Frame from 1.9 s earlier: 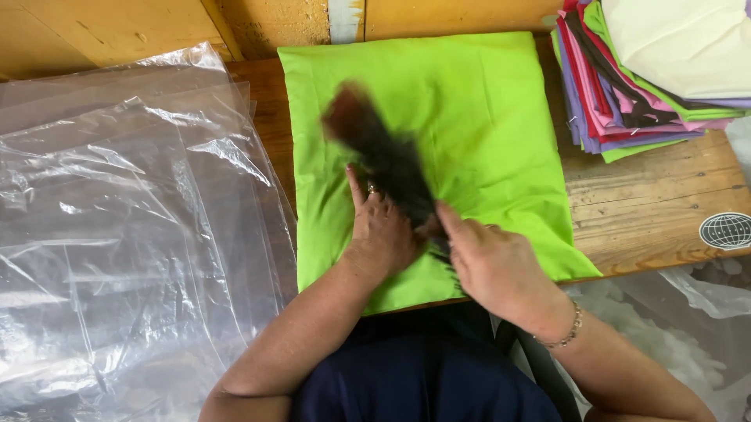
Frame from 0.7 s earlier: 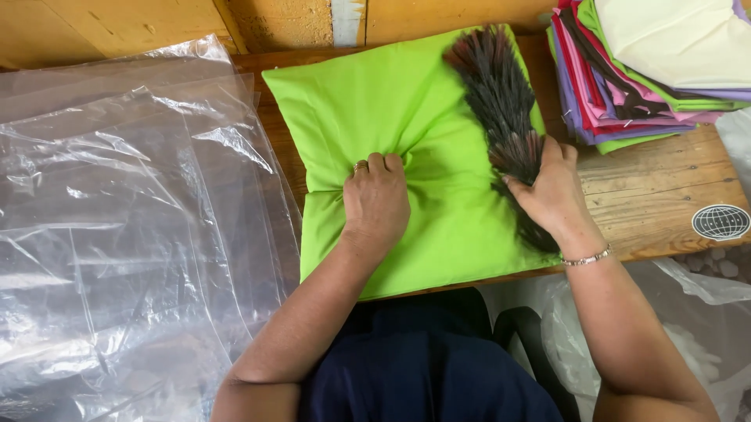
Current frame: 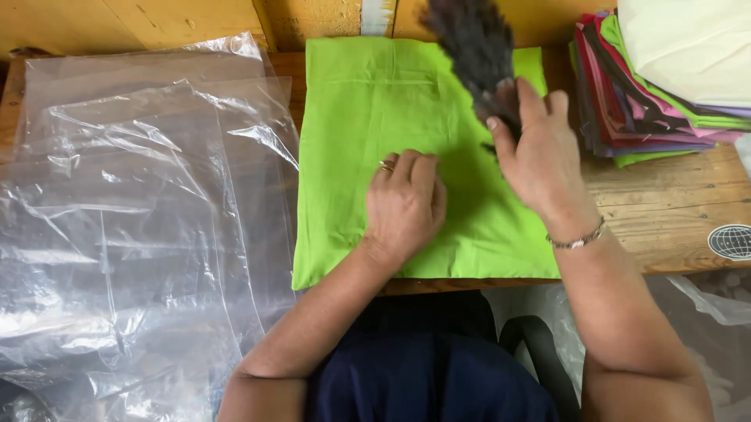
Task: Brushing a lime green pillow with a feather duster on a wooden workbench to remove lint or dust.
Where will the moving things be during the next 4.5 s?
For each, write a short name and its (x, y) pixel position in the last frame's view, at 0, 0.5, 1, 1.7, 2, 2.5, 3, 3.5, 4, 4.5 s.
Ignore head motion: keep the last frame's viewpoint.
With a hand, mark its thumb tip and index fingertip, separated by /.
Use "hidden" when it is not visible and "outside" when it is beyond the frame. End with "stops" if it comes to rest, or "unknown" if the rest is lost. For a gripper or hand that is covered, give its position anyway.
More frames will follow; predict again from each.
lime green pillow: (428, 162) (444, 158) (430, 149) stops
dark feather duster: (493, 82) (546, 138) (515, 131) (570, 137) (448, 188) (450, 161) (561, 161) (557, 171) (466, 170) (398, 173)
left hand: (426, 173)/(435, 166) (420, 181)/(406, 152) (427, 181)/(412, 149) (431, 183)/(396, 146) (420, 191)/(384, 167) (440, 181)/(421, 143) (423, 186)/(411, 147) (418, 187)/(392, 155) (419, 187)/(398, 150) (423, 199)/(395, 170)
right hand: (493, 121)/(519, 81) (570, 179)/(569, 164) (539, 172)/(534, 150) (590, 171)/(595, 142) (488, 221)/(470, 197) (464, 222)/(475, 191) (557, 189)/(569, 168) (555, 209)/(564, 194) (487, 220)/(483, 192) (440, 209)/(425, 183)

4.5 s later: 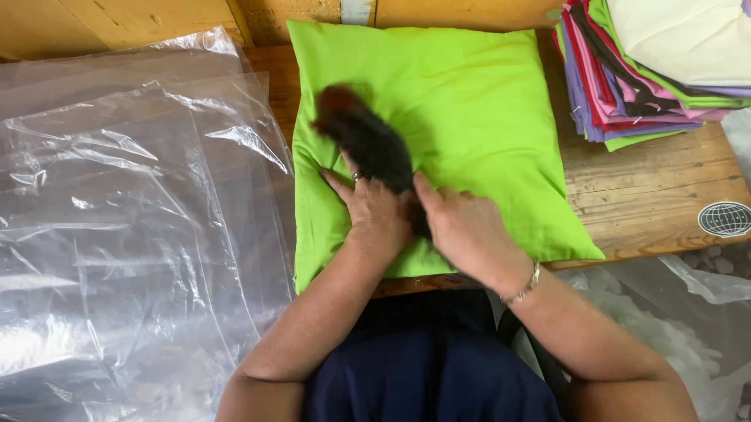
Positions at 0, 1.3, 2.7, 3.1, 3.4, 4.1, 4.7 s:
dark feather duster: (390, 170) (510, 166) (546, 151) (543, 141) (535, 142) (534, 110) (569, 164)
left hand: (416, 195)/(386, 167) (434, 184)/(406, 146) (433, 182)/(402, 140) (448, 183)/(410, 143) (457, 218)/(414, 175) (482, 233)/(443, 163) (422, 183)/(421, 144)
right hand: (435, 204)/(418, 179) (522, 212)/(526, 183) (555, 183)/(558, 158) (555, 167)/(559, 152) (544, 167)/(553, 173) (545, 135)/(557, 133) (583, 198)/(599, 208)

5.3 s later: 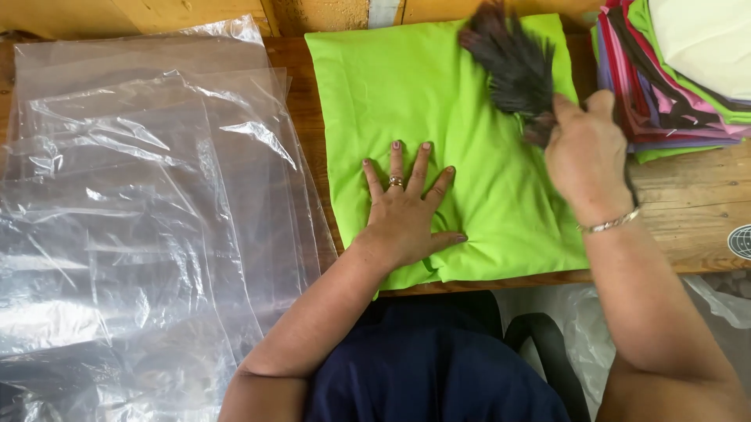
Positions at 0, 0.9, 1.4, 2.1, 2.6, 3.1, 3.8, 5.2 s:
lime green pillow: (452, 152) (452, 152) (452, 152) (463, 179) (463, 168) stops
dark feather duster: (534, 105) (516, 136) (450, 169) (584, 146) (583, 116) (526, 110) (602, 126) (630, 146)
left hand: (464, 239)/(450, 171) (454, 211)/(443, 173) (453, 213)/(435, 194) (445, 169)/(420, 172) (448, 194)/(431, 152) (446, 191)/(428, 151) (449, 190)/(428, 144) (449, 208)/(407, 145)
right hand: (552, 129)/(550, 104) (541, 166)/(533, 156) (488, 198)/(468, 176) (594, 191)/(603, 185) (596, 148)/(600, 124) (544, 126)/(539, 108) (612, 160)/(616, 135) (518, 197)/(533, 187)

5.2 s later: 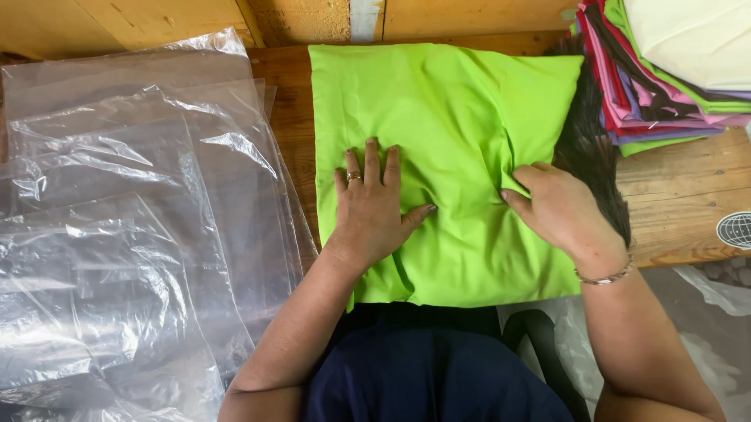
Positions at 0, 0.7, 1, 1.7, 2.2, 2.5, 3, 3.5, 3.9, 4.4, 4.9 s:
lime green pillow: (448, 176) (450, 170) (445, 168) (430, 164) (443, 168) (464, 177) (446, 169) (446, 169) (446, 169) (446, 169) (455, 163)
dark feather duster: (593, 152) (593, 152) (593, 152) (593, 152) (602, 95) (430, 147) (415, 164) (458, 126) (563, 97) (581, 114) (581, 114)
left hand: (434, 210)/(390, 151) (446, 211)/(432, 173) (434, 180)/(413, 144) (430, 211)/(377, 214) (456, 216)/(426, 159) (459, 231)/(431, 188) (444, 191)/(408, 167) (447, 220)/(433, 169) (446, 225)/(422, 157) (449, 217)/(411, 144) (449, 210)/(420, 149)
right hand: (503, 197)/(519, 186) (474, 107)/(506, 94) unknown

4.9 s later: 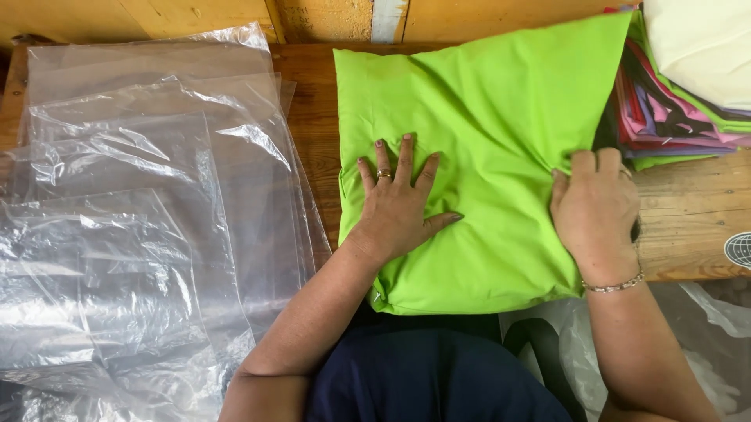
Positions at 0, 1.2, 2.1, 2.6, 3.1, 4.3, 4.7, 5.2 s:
lime green pillow: (469, 173) (480, 176) (473, 179) (470, 180) (487, 189) (478, 166) stops
dark feather duster: (608, 131) (608, 131) (608, 131) (617, 177) (747, 167) (650, 136) (587, 107) (601, 122)
left hand: (459, 219)/(434, 156) (523, 211)/(522, 191) (466, 202)/(442, 173) (449, 239)/(444, 157) (513, 277)/(507, 187) (513, 221)/(496, 169) (502, 227)/(490, 176) (481, 154)/(463, 110)
right hand: (551, 184)/(571, 165) (374, 298)/(379, 272) (463, 281)/(458, 251) (625, 203)/(637, 203) outside (640, 213)/(639, 183) (612, 181)/(600, 157) (615, 209)/(608, 189)

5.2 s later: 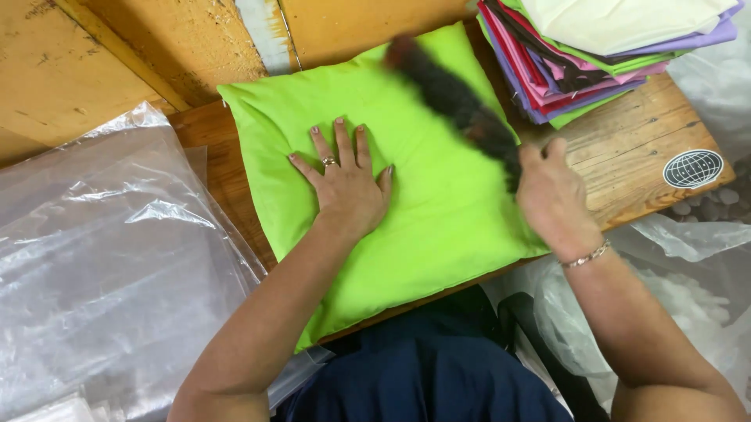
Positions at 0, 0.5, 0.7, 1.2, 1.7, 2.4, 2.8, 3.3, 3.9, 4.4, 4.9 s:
lime green pillow: (387, 182) (387, 182) (387, 182) (379, 185) (393, 204) (393, 224) (403, 216) (391, 190) (383, 203) (357, 215) (364, 211)
dark feather duster: (467, 115) (457, 114) (475, 96) (483, 110) (439, 126) (402, 166) (390, 185) (401, 189) (417, 151) (348, 143) (426, 101)
left hand: (386, 168)/(359, 131) (388, 167)/(359, 131) (390, 166)/(360, 130) (381, 171)/(348, 135) (335, 179)/(331, 165) (359, 190)/(329, 140) (366, 186)/(330, 148) (361, 181)/(333, 131) (345, 172)/(342, 175) (356, 184)/(323, 152) (371, 176)/(333, 134)
right hand: (524, 180)/(516, 162) (519, 178)/(508, 162) (522, 171)/(515, 152) (533, 187)/(528, 171) (503, 169)/(509, 154) (480, 213)/(459, 183) (479, 218)/(455, 187) (498, 226)/(475, 192) (484, 201)/(488, 181) (442, 183)/(421, 155) (499, 180)/(477, 146)

